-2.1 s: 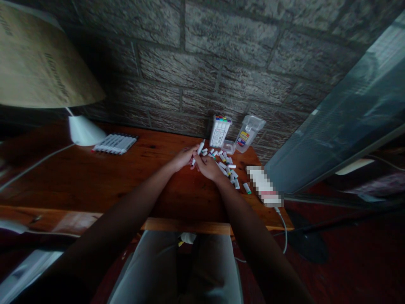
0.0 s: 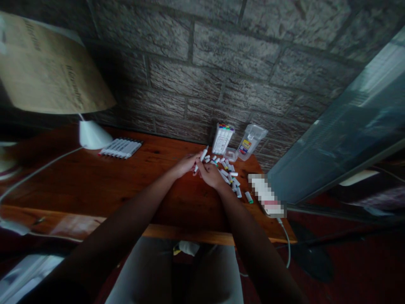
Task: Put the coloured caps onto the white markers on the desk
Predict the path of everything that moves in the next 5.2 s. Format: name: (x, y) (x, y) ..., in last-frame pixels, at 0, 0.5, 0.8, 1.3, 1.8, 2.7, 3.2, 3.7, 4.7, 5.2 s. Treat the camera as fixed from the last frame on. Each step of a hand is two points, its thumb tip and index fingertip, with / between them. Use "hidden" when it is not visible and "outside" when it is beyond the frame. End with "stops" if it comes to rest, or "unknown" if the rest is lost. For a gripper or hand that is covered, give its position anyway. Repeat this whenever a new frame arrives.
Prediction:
right hand: (195, 159)/(198, 177) (196, 160)/(199, 177) (195, 159)/(199, 177) (195, 159)/(198, 177) (195, 159)/(197, 177) (196, 159)/(197, 177) (196, 159)/(196, 177) (195, 159)/(196, 176) (212, 146)/(209, 157) (197, 158)/(197, 163)

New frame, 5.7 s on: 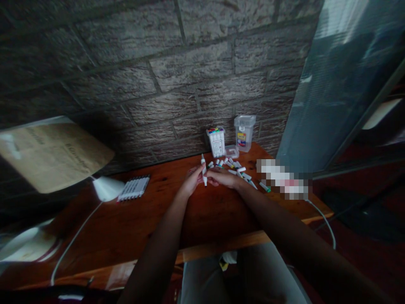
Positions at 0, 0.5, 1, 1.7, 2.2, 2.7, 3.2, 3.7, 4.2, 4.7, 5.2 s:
white marker with green tip: (204, 171) (204, 170) (204, 172) (203, 170) (205, 172) (204, 171) (207, 165) (214, 172) (202, 169) (199, 168) (200, 166)
left hand: (206, 165)/(205, 171) (206, 164)/(205, 171) (206, 164)/(208, 170) (204, 163)/(208, 171) (205, 164)/(207, 171) (208, 172)/(210, 171) (198, 160)/(204, 167) (213, 172)/(214, 177) (202, 167)/(200, 173) stops
right hand: (204, 175)/(209, 182) (200, 178)/(207, 185) (201, 180)/(204, 184) (199, 177)/(203, 184) (199, 177)/(204, 184) (200, 182)/(204, 185) (201, 173)/(200, 174) (210, 168)/(204, 157) (214, 161)/(211, 152) (238, 162)/(236, 159) (236, 162)/(233, 159)

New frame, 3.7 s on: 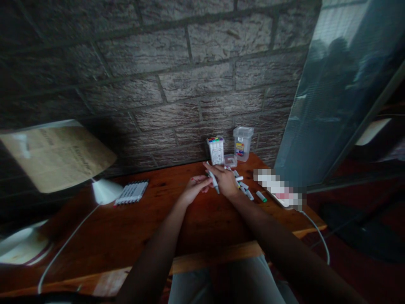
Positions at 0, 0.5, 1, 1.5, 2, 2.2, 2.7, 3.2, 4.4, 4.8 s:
white marker with green tip: (213, 180) (201, 176) stops
white marker with dark tip: hidden hidden (228, 184) (228, 184) (228, 184) (228, 184) (228, 184) (228, 184) (223, 175) (225, 185)
left hand: (212, 179)/(212, 184) (202, 174)/(199, 180) stops
right hand: (209, 175)/(203, 164) (214, 169)/(211, 160) (237, 171)/(234, 168) (234, 171)/(232, 168) (234, 164)/(233, 163) (236, 166)/(234, 164) (234, 166)/(233, 166) (234, 166)/(232, 163) (218, 162)/(218, 166) (212, 175)/(212, 175)

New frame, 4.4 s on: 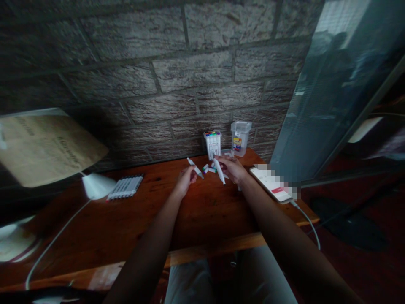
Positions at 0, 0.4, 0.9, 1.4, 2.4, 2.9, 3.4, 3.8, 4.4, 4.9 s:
white marker with dark tip: (219, 170) (222, 179) stops
right hand: (214, 157)/(214, 161) (209, 170)/(208, 170) (218, 165)/(216, 166) (219, 172)/(218, 169) (205, 170)/(205, 175) (223, 167)/(223, 167) (223, 167)/(222, 167) (223, 169)/(221, 168) (220, 168)/(219, 168) (233, 153)/(229, 155)

